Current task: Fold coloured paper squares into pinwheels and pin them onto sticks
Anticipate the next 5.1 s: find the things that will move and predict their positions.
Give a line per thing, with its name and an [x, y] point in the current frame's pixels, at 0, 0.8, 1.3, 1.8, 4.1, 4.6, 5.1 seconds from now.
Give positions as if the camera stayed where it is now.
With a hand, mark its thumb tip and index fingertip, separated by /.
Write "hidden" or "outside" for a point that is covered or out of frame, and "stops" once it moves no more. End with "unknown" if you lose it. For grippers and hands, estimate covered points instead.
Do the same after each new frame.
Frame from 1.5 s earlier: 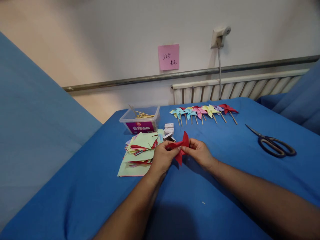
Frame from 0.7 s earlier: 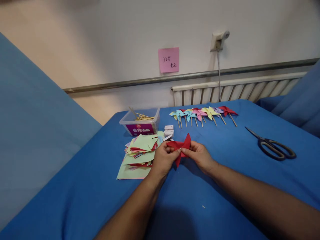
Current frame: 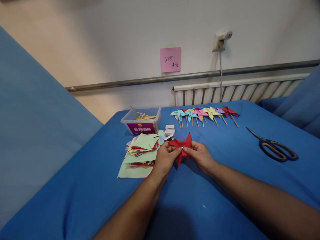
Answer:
red paper pinwheel: [182, 147] [186, 143] [184, 141] [177, 143] [186, 160] [194, 157] [185, 148]
thin wooden stick: hidden hidden hidden hidden hidden [147, 108] [194, 155]
left hand: [183, 149]/[178, 145] [178, 144]/[175, 141] [188, 151]/[186, 144] [179, 144]/[179, 144] [196, 159]/[192, 160] [194, 158]/[191, 158] [188, 149]/[187, 152]
right hand: [183, 148]/[180, 145] [186, 143]/[186, 142] [188, 148]/[185, 146] [183, 157]/[178, 148] [144, 124]/[146, 121] [144, 109]/[148, 111] [190, 143]/[189, 146]

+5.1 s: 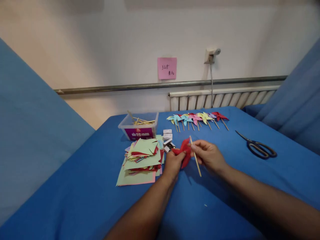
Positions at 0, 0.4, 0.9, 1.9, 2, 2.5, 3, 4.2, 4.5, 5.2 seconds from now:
thin wooden stick: [195, 157] [193, 165] stops
right hand: [191, 145]/[190, 148] [188, 156]/[188, 160] [189, 157]/[188, 160] [188, 159]/[191, 164] [188, 159]/[191, 164] [189, 159]/[191, 163] [189, 159]/[192, 163] [189, 160]/[193, 165] [189, 160]/[194, 165] [188, 163]/[193, 161]

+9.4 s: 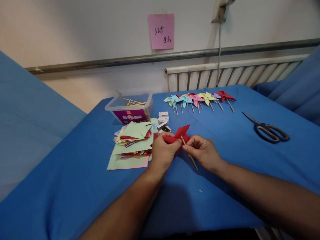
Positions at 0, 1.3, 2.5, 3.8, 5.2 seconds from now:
thin wooden stick: [190, 153] [187, 151] [189, 153] [188, 158] [175, 163]
left hand: [183, 140]/[174, 137] [183, 137]/[175, 137] [180, 134]/[176, 132] [181, 136]/[182, 136] [183, 139]/[183, 138]
right hand: [182, 146]/[189, 149] [182, 149]/[186, 153] [183, 142]/[182, 143] stops

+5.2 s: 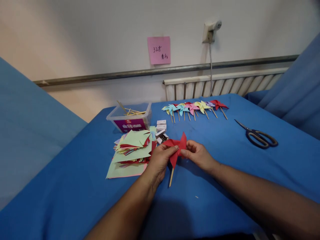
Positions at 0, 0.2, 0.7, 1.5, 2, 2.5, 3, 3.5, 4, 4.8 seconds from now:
right hand: [179, 153]/[181, 151] [177, 157]/[178, 148] [178, 153]/[180, 151] [178, 155]/[179, 151] [178, 153]/[180, 151] [178, 152]/[183, 152] [180, 151]/[183, 153] [186, 141]/[185, 149] [185, 140]/[183, 150] [189, 136]/[189, 147]

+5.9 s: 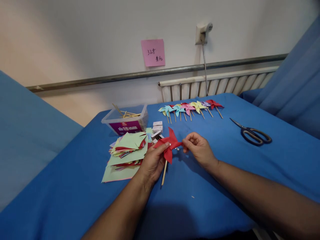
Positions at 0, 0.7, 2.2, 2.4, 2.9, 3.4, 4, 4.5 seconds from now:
red paper pinwheel: [170, 144] [177, 150] [180, 155] [180, 154] [179, 149] [181, 148] [181, 142] [179, 143]
thin wooden stick: [166, 167] [169, 173] [169, 177] [170, 176] [176, 172] [177, 171] [176, 163] [175, 161]
left hand: [172, 144]/[170, 141] [178, 150]/[180, 145] [181, 153]/[182, 150] [181, 153]/[182, 149] [177, 149]/[179, 147] [180, 151]/[181, 148] [184, 153]/[179, 150] [179, 149]/[173, 147]
right hand: [183, 138]/[185, 141] [185, 145]/[180, 145] [185, 139]/[186, 140] [187, 134]/[188, 138] [179, 148]/[177, 148] [181, 146]/[177, 146] [181, 142]/[182, 144] [180, 143]/[179, 144]

